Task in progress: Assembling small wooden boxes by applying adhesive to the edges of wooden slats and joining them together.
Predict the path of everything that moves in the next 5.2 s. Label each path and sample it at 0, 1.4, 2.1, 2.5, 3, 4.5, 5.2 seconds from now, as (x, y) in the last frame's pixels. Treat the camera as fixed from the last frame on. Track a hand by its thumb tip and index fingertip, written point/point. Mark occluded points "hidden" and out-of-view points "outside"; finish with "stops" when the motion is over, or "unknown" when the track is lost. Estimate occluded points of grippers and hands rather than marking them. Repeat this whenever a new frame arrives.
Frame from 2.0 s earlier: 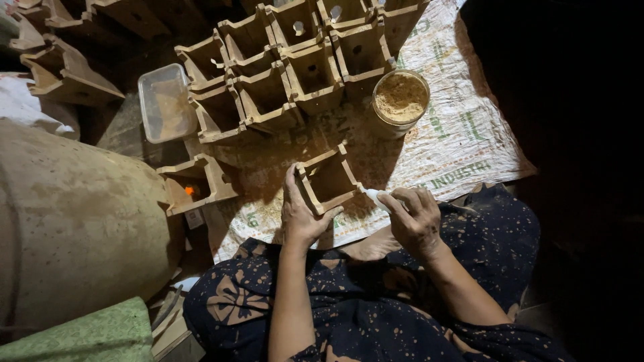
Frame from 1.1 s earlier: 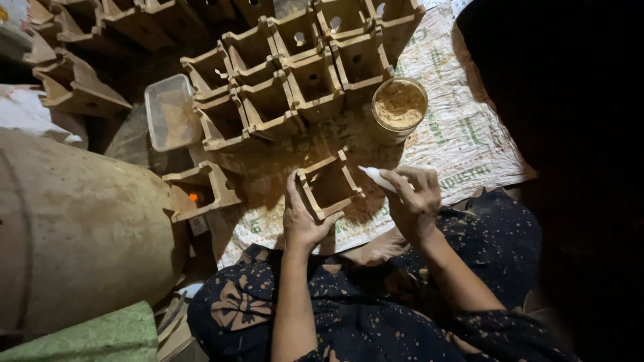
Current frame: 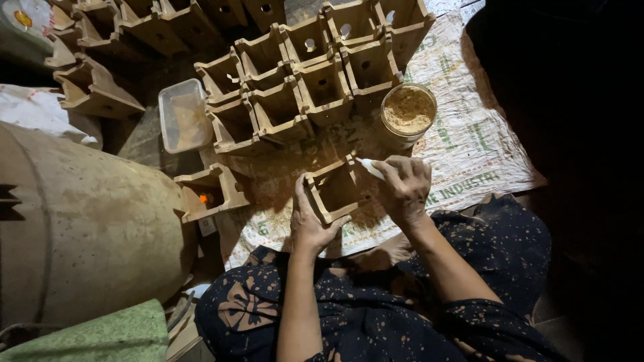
tapered open wooden box: (337, 190) (338, 188) (339, 188) (339, 188) (339, 188) (354, 198) (497, 42)
small white glue bottle: (373, 169) (333, 182) (358, 206) (350, 219) (355, 216) hidden (395, 172)
left hand: (347, 219)/(303, 175) (348, 220)/(310, 176) (351, 220)/(307, 175) (347, 217)/(307, 174) (349, 218)/(307, 175) (366, 233)/(310, 184) (302, 238)/(260, 218)
right hand: (377, 170)/(373, 164) (348, 179)/(334, 180) (359, 208)/(357, 200) (350, 218)/(348, 213) (355, 217)/(355, 210) (374, 210)/(379, 189) (534, 46)/(530, 55)

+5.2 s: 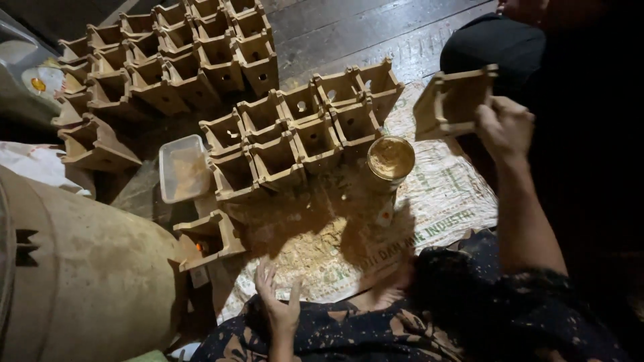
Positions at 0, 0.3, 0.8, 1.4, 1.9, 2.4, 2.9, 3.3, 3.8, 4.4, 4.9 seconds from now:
tapered open wooden box: (455, 105) (414, 111) (396, 110) (401, 112) stops
small white glue bottle: (385, 215) (385, 215) (385, 215) (385, 215) (385, 215) (389, 215) (392, 214) (392, 219) (409, 179) (387, 203) (379, 207)
left hand: (301, 279)/(260, 261) (298, 275)/(266, 258) (300, 270)/(273, 251) (283, 254)/(273, 239) (282, 248)/(271, 237) (283, 243)/(278, 240) (278, 254)/(275, 247) (232, 259)/(222, 255) (242, 251)/(217, 243) (237, 253)/(212, 238) (228, 250)/(212, 260)
right hand: (482, 108)/(481, 114) (435, 109)/(434, 111) (408, 107)/(414, 103) (340, 126)/(344, 105) (287, 183)/(280, 156) (264, 232)/(259, 205) (394, 219)/(402, 198) (390, 220)/(402, 211) (426, 177)/(427, 164) (392, 203)/(398, 198) (385, 200)/(394, 193)

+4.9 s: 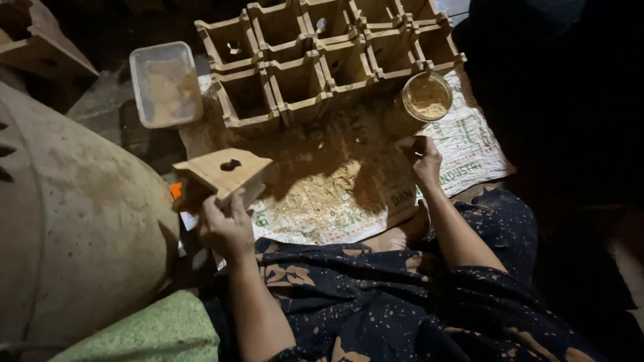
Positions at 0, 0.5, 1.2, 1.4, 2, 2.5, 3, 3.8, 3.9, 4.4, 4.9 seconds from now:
tapered open wooden box: (222, 178) (304, 189) (312, 193) (310, 195) (314, 201) stops
left hand: (244, 187)/(225, 197) (282, 200)/(275, 203) (284, 199)/(281, 201) (282, 198)/(279, 201) (291, 194)/(292, 190) (294, 193)/(297, 191) (294, 193)/(297, 188) (300, 194)/(301, 189) (299, 194)/(299, 187) (311, 199)/(300, 188) (310, 198)/(297, 180)
right hand: (404, 146)/(415, 139) (433, 103)/(435, 99) (415, 119)/(411, 118) (375, 163)/(374, 161) (355, 178)/(356, 174) (348, 181)/(354, 163) (347, 185)/(349, 172) (345, 189)/(351, 175) (347, 182)/(352, 176) (430, 96)/(437, 100) (382, 160)/(377, 153)

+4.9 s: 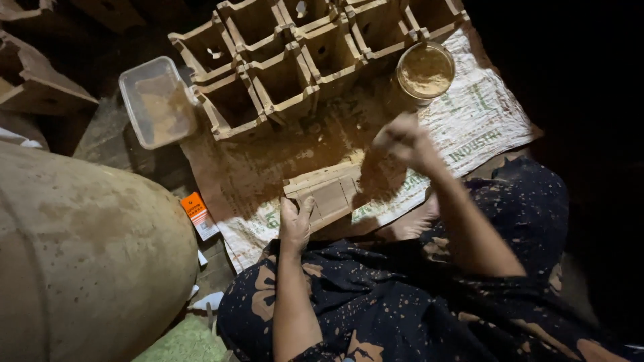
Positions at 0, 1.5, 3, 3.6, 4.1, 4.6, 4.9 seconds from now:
left hand: (311, 197)/(297, 179) (310, 198)/(294, 181) (329, 208)/(308, 198) (329, 214)/(305, 197) (328, 214)/(304, 194) (329, 213)/(304, 193) (331, 209)/(306, 190)
right hand: (384, 146)/(377, 139) (342, 177)/(343, 163) (421, 83)/(427, 81) (386, 123)/(383, 126) (336, 175)/(341, 165) (322, 185)/(329, 161) (360, 126)/(363, 122)

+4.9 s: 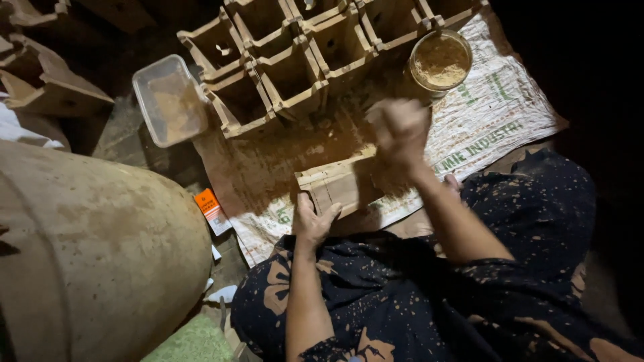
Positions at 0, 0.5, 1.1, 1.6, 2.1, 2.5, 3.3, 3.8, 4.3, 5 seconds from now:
left hand: (342, 208)/(316, 189) (343, 211)/(319, 194) (340, 208)/(319, 200) (332, 213)/(318, 204) (336, 214)/(319, 201) (342, 207)/(325, 194) (329, 215)/(317, 203) (329, 217)/(322, 196) (327, 218)/(318, 206) (343, 208)/(319, 196)
right hand: (370, 124)/(372, 120) (434, 77)/(441, 80) (340, 178)/(340, 173) (327, 176)/(333, 164) (345, 142)/(351, 136) (436, 73)/(444, 73) (323, 183)/(328, 176) (318, 176)/(322, 169) (312, 178)/(315, 164) (338, 171)/(345, 154)

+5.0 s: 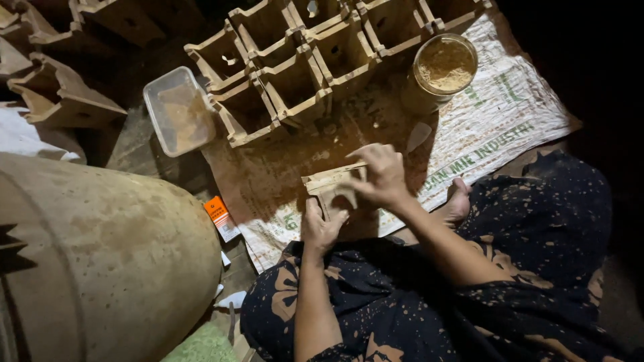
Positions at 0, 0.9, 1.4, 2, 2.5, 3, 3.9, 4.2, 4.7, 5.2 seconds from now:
left hand: (349, 214)/(325, 202) (350, 213)/(324, 198) (348, 214)/(325, 205) (344, 216)/(323, 205) (347, 211)/(323, 212) (349, 211)/(324, 213) (330, 224)/(318, 200) (332, 221)/(323, 211) (348, 212)/(323, 201) (347, 211)/(321, 204)
right hand: (343, 177)/(351, 160) (369, 163)/(370, 153) (370, 175)/(374, 152) (338, 177)/(337, 159) (438, 74)/(443, 84) (429, 71)/(432, 86) (318, 186)/(325, 175) (321, 181)/(326, 171) (441, 69)/(449, 71) (433, 67)/(440, 85)

